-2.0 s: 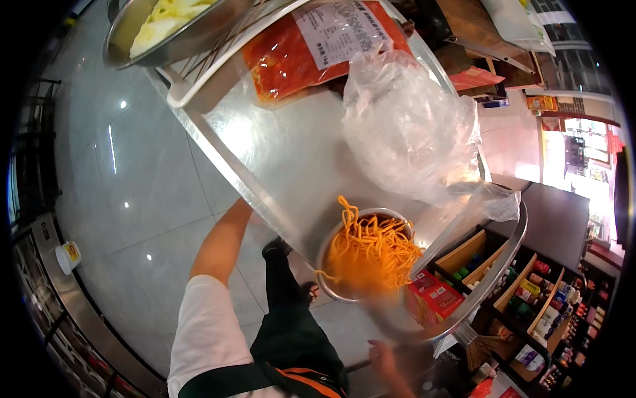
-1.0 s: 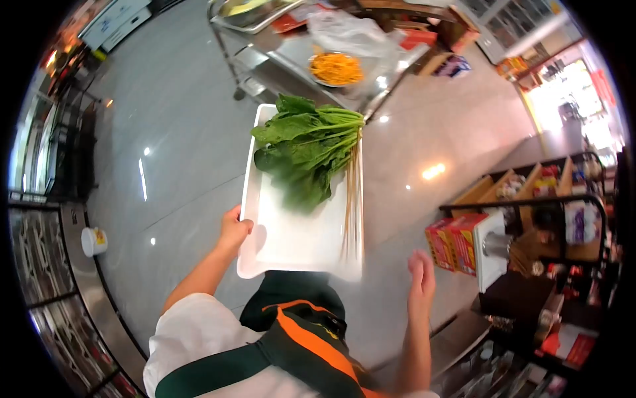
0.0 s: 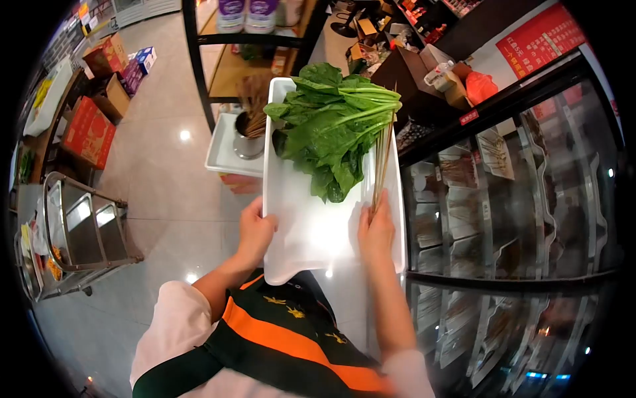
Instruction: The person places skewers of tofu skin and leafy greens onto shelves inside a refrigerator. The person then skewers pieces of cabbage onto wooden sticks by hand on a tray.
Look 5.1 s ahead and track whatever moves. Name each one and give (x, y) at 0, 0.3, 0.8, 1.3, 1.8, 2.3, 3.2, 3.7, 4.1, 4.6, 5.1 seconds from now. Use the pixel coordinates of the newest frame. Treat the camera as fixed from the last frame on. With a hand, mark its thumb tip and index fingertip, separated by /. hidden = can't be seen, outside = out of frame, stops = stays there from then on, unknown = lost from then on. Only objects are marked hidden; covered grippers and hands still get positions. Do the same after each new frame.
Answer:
white tray of spinach skewers: (333, 179) (400, 160) (436, 127) (440, 110) (438, 107) (436, 102) (427, 95) (442, 100) (460, 120) (545, 145) (582, 132)
sliding glass refrigerator door: (512, 204) (512, 204) (512, 204) (512, 204) (512, 204) (512, 204) (526, 201) (521, 205) (527, 256) (560, 331) (560, 331)
left hand: (274, 222)/(281, 203) (360, 187)/(362, 172) (412, 135)/(414, 128) (418, 115)/(419, 111) (419, 116)/(417, 109) (417, 111)/(417, 108) (403, 100)/(405, 93) (416, 106)/(419, 100) (431, 101)/(437, 98) (531, 84)/(536, 99) (575, 77)/(576, 83)
right hand: (366, 209)/(385, 190) (424, 185)/(430, 165) (433, 136)/(434, 131) (433, 118)/(434, 116) (427, 101)/(428, 98) (423, 99)/(423, 98) (491, 117)/(492, 115) (491, 129)/(492, 127) (501, 173)/(503, 171) (590, 203)/(584, 202) (615, 188)/(617, 180)

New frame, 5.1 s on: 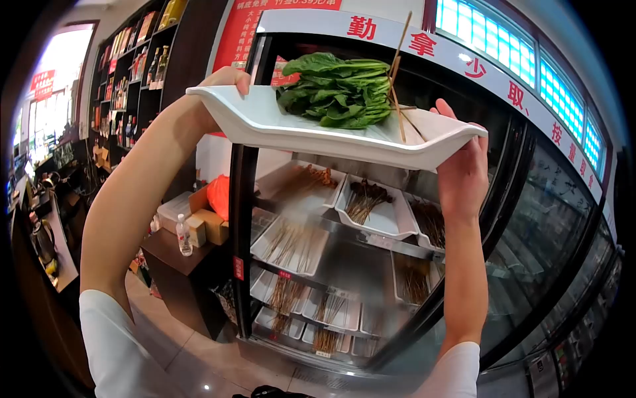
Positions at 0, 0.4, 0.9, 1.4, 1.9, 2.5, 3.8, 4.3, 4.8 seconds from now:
white tray of spinach skewers: (336, 127) (329, 120) (325, 116) (325, 112) (331, 115) (330, 109) (330, 109) hidden hidden
sliding glass refrigerator door: (532, 239) (532, 239) (532, 239) (532, 239) (523, 241) (508, 256) (429, 230) (307, 264) (273, 287)
left hand: (243, 89)/(256, 93) (261, 92)/(269, 96) (290, 101)/(289, 78) (320, 119)/(318, 110) (362, 142)/(375, 123) (395, 177)/(411, 161) (382, 240)/(383, 231) outside outside
right hand: (476, 134)/(465, 116) (431, 127)/(424, 120) (385, 131)/(383, 120) (477, 260)/(482, 256) (460, 265)/(462, 264) (458, 261)/(460, 260) (394, 243)/(393, 240) (293, 229)/(291, 216) (246, 198)/(251, 191)

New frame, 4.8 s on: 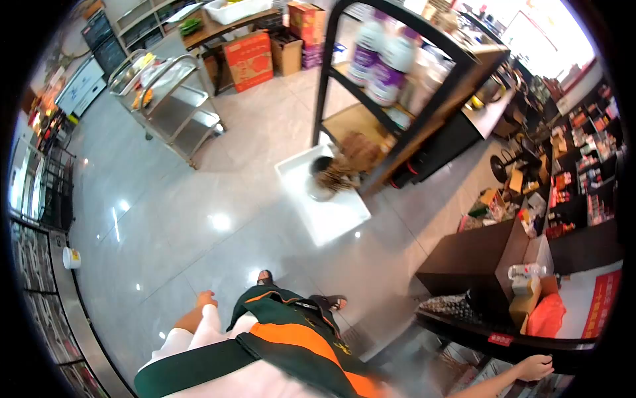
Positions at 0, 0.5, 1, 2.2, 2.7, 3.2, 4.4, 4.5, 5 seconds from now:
steel utility cart: (167, 102) (167, 102) (167, 102) (164, 98) (178, 89) (173, 86) stops
steel cup of wooden skewers: (325, 177) (325, 177) (325, 177) (325, 176) (232, 105) (152, 82) (181, 78) stops
steel bowl of cabbage: hidden (120, 81) (120, 81) (120, 81) (120, 81) (120, 81) (139, 74) (141, 67) (156, 56)
white tray with cabbage skewers and scissors: hidden (132, 74) (132, 74) (132, 74) (132, 74) (132, 74) (151, 80) (147, 90) (155, 105)
left hand: (211, 301)/(211, 293) (170, 258)/(169, 253) (139, 219)/(139, 217) (162, 99)/(162, 101) (175, 98)/(176, 95) (116, 120)/(117, 117) (122, 81)/(124, 81) (124, 75)/(126, 75) (142, 66)/(143, 67)
right hand: (554, 358)/(555, 361) (460, 205)/(469, 207) (189, 100)/(189, 100) (319, 188)/(321, 189) (210, 123)/(216, 121) (141, 86)/(140, 84) (148, 96)/(150, 95) (152, 98)/(152, 98) (170, 98)/(171, 99)

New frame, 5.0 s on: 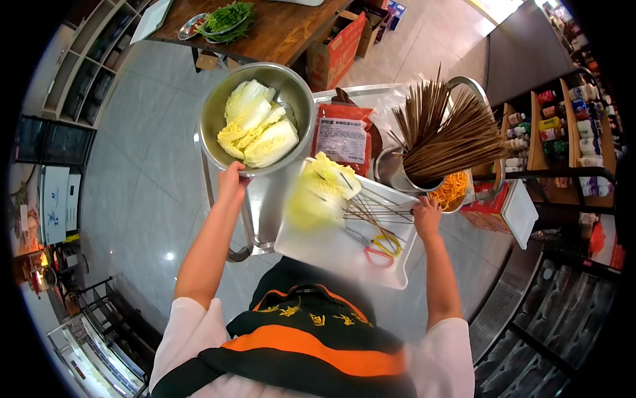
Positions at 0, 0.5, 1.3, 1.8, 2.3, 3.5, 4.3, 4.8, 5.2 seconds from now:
steel bowl of cabbage: (258, 119) (257, 142) stops
single wooden skewer: hidden hidden hidden (364, 188) (379, 191) (311, 162) (352, 161) (343, 169) (288, 138)
pale napa cabbage piece: hidden hidden hidden hidden (248, 129) (235, 154) (246, 166) (244, 176) (242, 202)
left hand: (242, 164)/(242, 163) (253, 180)/(254, 182) (255, 218)/(251, 203) (344, 208)/(346, 198) (337, 222)/(341, 211) (234, 166)/(236, 163) (255, 190)/(251, 177) (254, 200)/(240, 183) (254, 223)/(243, 206)
right hand: (414, 212)/(414, 211) (391, 221)/(388, 215) (276, 221)/(277, 214) (369, 204)/(373, 194) (387, 204)/(385, 200) (325, 178)/(320, 175) (358, 169)/(351, 162) (348, 171)/(345, 167) (279, 136)/(275, 132)

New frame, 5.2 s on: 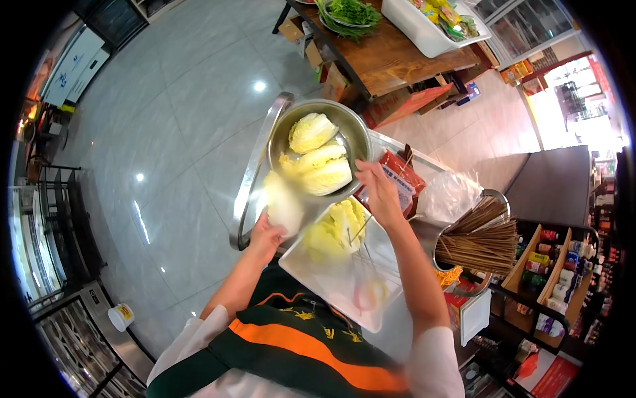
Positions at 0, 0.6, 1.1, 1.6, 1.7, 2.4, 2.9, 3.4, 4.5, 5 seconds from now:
single wooden skewer: (373, 181) (297, 175) (349, 154) (363, 194) (358, 191) (385, 219) (386, 236) (420, 251) (420, 271) (397, 246)
pale napa cabbage piece: (283, 203) (281, 221) (277, 208) (313, 182) (315, 181) (312, 160) (313, 158) (323, 163) (336, 170) (331, 164)
small napa cabbage leaf: (333, 151) (322, 151) (312, 132) (321, 164) (326, 163) (313, 155) (315, 154) (324, 159) (338, 165) (333, 160)
left hand: (284, 229)/(278, 205) (286, 250)/(282, 227) (281, 238)/(278, 214) (309, 194)/(305, 172) (309, 193)/(308, 172) (320, 170)/(312, 154) (321, 166)/(311, 150) (329, 175)/(320, 156) (350, 186)/(347, 168) (346, 184)/(331, 160)
right hand: (366, 175)/(362, 167) (294, 175)/(296, 167) (327, 141)/(338, 137) (332, 162)/(342, 157) (337, 161)/(348, 156) (388, 219)/(386, 206) (398, 262)/(390, 236) (441, 257)/(441, 253) (407, 259)/(419, 257) (384, 279)/(394, 263)

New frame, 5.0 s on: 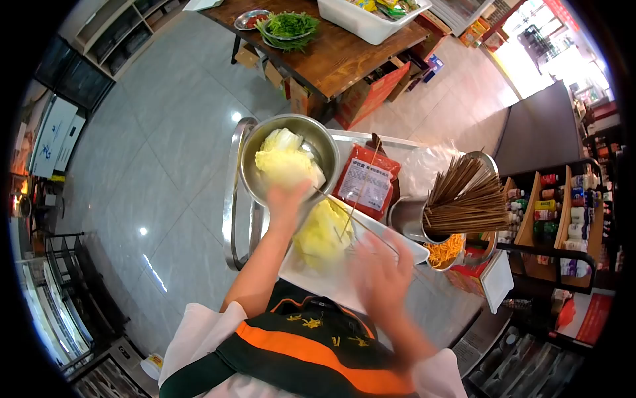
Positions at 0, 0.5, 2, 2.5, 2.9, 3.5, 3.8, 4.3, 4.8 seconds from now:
single wooden skewer: (363, 227) (352, 238) (340, 240) (339, 234) (337, 232) (336, 234) (336, 230) (326, 213) (356, 269)
pale napa cabbage piece: (290, 170) (303, 176) (303, 189) (307, 189) (302, 185) (300, 186) (302, 186) (312, 204) (320, 251)
small napa cabbage leaf: (291, 166) (307, 172) (309, 184) (314, 184) (309, 181) (308, 181) (309, 181) (318, 199) (322, 247)
left hand: (309, 184)/(292, 167) (321, 190)/(313, 177) (295, 171)/(292, 165) (303, 186)/(305, 166) (301, 186)/(303, 166) (299, 194)/(300, 168) (302, 196)/(304, 170) (309, 206)/(311, 181) (280, 233)/(277, 203)
right hand: (359, 261)/(362, 243) (363, 263)/(354, 244) (345, 258)/(336, 244) (349, 255)/(341, 243) (349, 252)/(341, 239) (346, 253)/(339, 241) (347, 250)/(340, 239) (333, 230)/(328, 220) (355, 280)/(346, 272)

